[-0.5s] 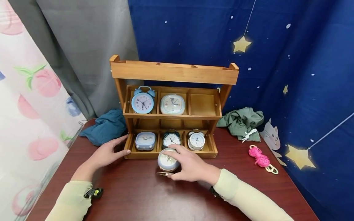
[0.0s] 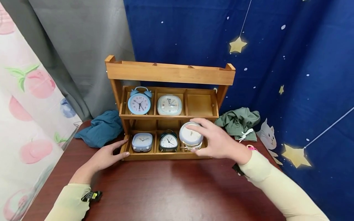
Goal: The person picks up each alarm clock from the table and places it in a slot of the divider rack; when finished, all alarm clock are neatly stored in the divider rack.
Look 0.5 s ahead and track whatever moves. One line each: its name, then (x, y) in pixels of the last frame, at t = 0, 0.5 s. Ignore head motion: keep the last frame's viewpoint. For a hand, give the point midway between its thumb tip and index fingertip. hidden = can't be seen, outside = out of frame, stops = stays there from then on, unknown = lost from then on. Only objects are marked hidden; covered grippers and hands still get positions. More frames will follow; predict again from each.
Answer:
round lavender alarm clock with gold stand: (191, 135) (202, 103)
right hand: (185, 141) (197, 106)

